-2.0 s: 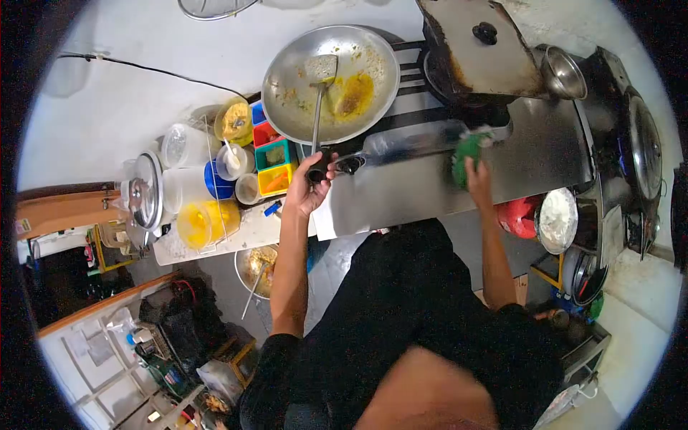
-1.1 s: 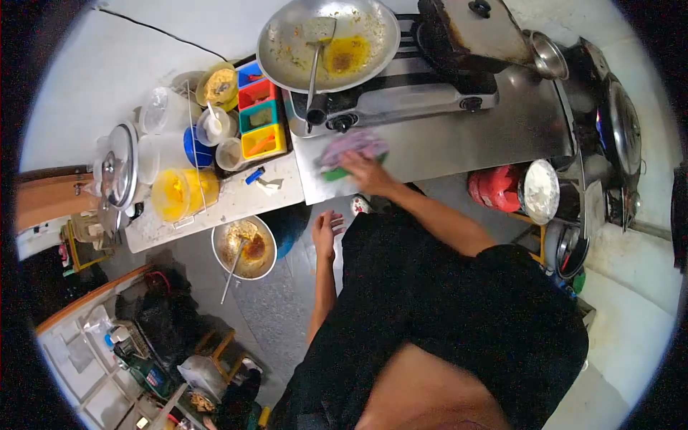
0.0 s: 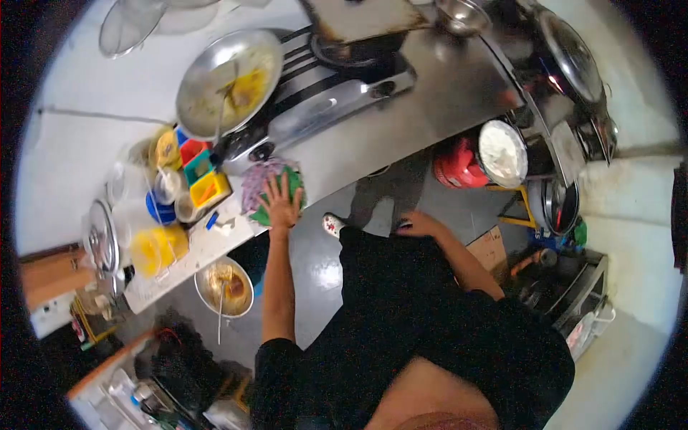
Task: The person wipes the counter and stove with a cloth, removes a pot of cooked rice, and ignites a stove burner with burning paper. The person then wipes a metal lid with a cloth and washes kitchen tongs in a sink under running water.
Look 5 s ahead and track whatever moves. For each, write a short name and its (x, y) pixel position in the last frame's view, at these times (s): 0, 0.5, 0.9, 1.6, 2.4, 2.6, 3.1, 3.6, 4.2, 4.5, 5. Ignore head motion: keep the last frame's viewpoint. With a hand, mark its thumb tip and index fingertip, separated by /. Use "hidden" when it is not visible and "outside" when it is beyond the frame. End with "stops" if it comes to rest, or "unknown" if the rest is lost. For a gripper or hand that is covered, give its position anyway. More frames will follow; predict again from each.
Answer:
grey-beige cloth: (566, 150) (566, 150) (566, 150) (573, 159) (555, 148) (542, 137) (445, 100) (366, 144) (494, 83) (504, 85) (505, 88)
left hand: (300, 190)/(284, 174) (407, 206)/(396, 190) (457, 201)/(450, 191) (578, 150)/(581, 135) (562, 141)/(561, 132) (543, 118)/(537, 110) (475, 95)/(457, 77) (395, 123)/(366, 119) (519, 90)/(511, 70) (520, 104)/(512, 88) (477, 211)/(475, 209)
right hand: (397, 234)/(396, 220) (469, 253)/(468, 262) (486, 238)/(489, 241) (581, 184)/(580, 185) (585, 154)/(586, 156) (573, 116)/(573, 118) (523, 128)/(520, 126) (545, 205)/(542, 207) (530, 255)/(527, 260) (527, 250)/(523, 257) (548, 224)/(544, 227)

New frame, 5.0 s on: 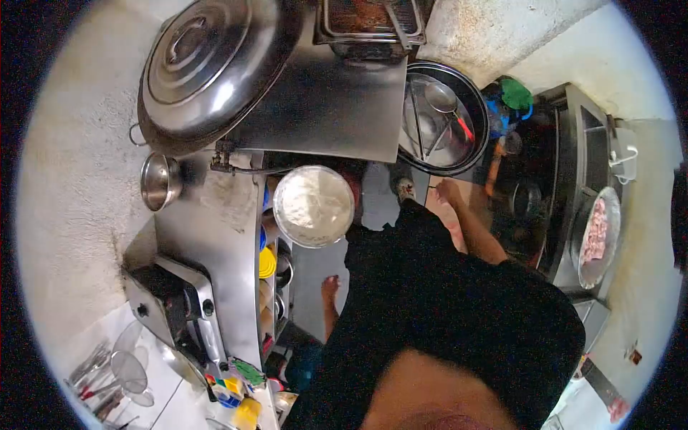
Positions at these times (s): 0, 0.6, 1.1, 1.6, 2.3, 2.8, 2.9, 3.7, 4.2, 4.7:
metal kitchen tongs: (415, 120) (415, 120) (410, 118) (450, 140) (536, 300) (529, 381) (527, 386) (538, 389) (553, 382) (558, 382)
white faucet handle: hidden hidden hidden hidden hidden (572, 375) (572, 375) (575, 359) stops
left hand: (340, 278)/(338, 276) (362, 282)/(364, 282) (372, 284)/(370, 284) (356, 274)/(356, 271) (437, 254)/(436, 251) (506, 318)/(506, 315) (519, 331)/(519, 327) (572, 359)/(572, 357) (570, 373)/(569, 370) (563, 374)/(558, 369)
right hand: (432, 185)/(433, 190) (425, 140)/(420, 139) (409, 148)/(430, 143) (449, 145)/(445, 152) (519, 323)/(512, 319) (514, 389)/(511, 386) (514, 393)/(511, 390) (526, 399)/(523, 396) (550, 388)/(545, 389) (561, 388)/(556, 395)

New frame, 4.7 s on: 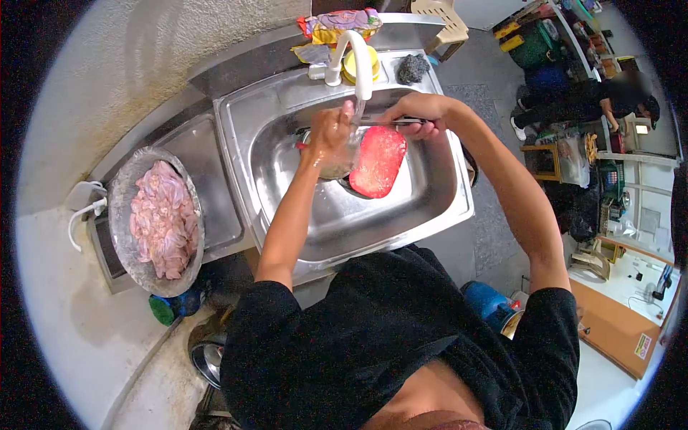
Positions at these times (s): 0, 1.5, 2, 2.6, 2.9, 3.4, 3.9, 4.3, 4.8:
metal kitchen tongs: (371, 124) (365, 121) (358, 128) (351, 136) (296, 171) (308, 168) (325, 157) (344, 153) (350, 153)
yellow sponge: (360, 60) (360, 60) (360, 60) (360, 60) (360, 60) (352, 71) (370, 58) (336, 154) (351, 142)
left hand: (350, 106)/(348, 120) (346, 133)/(344, 119) (374, 137)/(376, 117) (359, 142)/(354, 136) (304, 137)/(309, 143) (277, 157)/(295, 138) (299, 137)/(305, 129) (314, 130)/(320, 138) (303, 110)/(321, 132)
right hand: (377, 120)/(399, 130) (413, 119)/(420, 124) (405, 129)/(413, 124) (379, 100)/(383, 105) (354, 73)/(353, 58) (353, 82)/(353, 71) (359, 65)/(356, 57) (323, 139)/(316, 151) (328, 134)/(323, 145)

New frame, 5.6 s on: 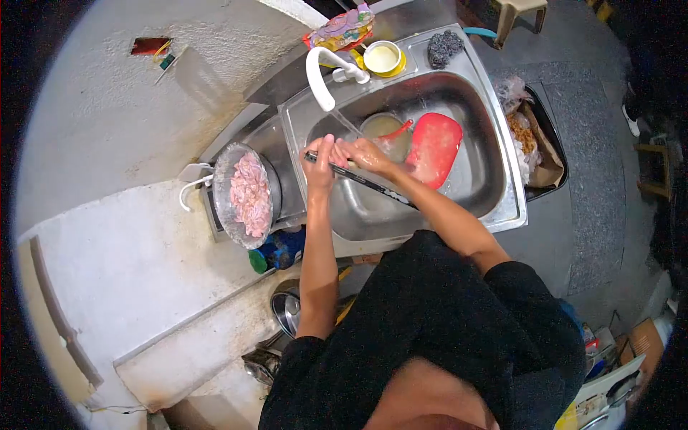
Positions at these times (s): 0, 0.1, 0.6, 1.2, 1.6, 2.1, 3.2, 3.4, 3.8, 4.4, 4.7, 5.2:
metal kitchen tongs: (360, 176) (363, 173) (377, 167) (346, 166) (321, 158) (346, 141) (364, 138) (351, 137) (345, 146) (309, 163) (305, 162) (342, 136)
yellow sponge: (355, 154) (358, 153) (369, 158) (356, 152) (394, 103) (384, 56) stops
left hand: (328, 135)/(328, 157) (334, 135)/(335, 156) (324, 132)/(337, 155) (284, 135)/(301, 160) (265, 138)/(279, 161) (316, 102)/(327, 121) (328, 99)/(333, 117) (317, 105)/(322, 120) (289, 121)/(304, 140) (256, 151)/(271, 167) (255, 149)/(272, 164) (316, 110)/(323, 127)
right hand: (339, 143)/(344, 158) (341, 140)/(344, 157) (350, 151)/(355, 151) (344, 142)/(349, 155) (385, 91)/(389, 98) (354, 123)/(354, 106) (358, 151)/(370, 154) (346, 149)/(358, 145) (337, 156)/(345, 152) (350, 136)/(349, 137) (342, 136)/(347, 138) (349, 148)/(360, 141)

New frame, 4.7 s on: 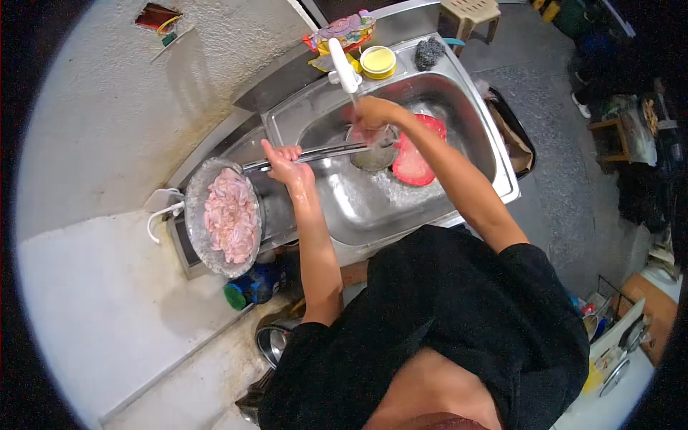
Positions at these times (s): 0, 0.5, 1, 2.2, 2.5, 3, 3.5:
metal kitchen tongs: (317, 155) (356, 127) (376, 129) (316, 182) (324, 205) (333, 217) (331, 244)
white faucet handle: (334, 77) (334, 77) (334, 77) (334, 77) (334, 77) (326, 86) (307, 195)
left hand: (261, 142)/(280, 159) (334, 99)/(340, 115) (338, 87)/(345, 96) (313, 159)/(323, 177) (313, 185)/(323, 199) (332, 200)/(342, 213) (339, 237)/(336, 237)
right hand: (353, 129)/(356, 132) (360, 141)/(367, 135) (386, 147)/(394, 144) (356, 76)/(346, 80) (359, 75)/(349, 79) (329, 78)/(324, 81) (373, 117)/(369, 111)

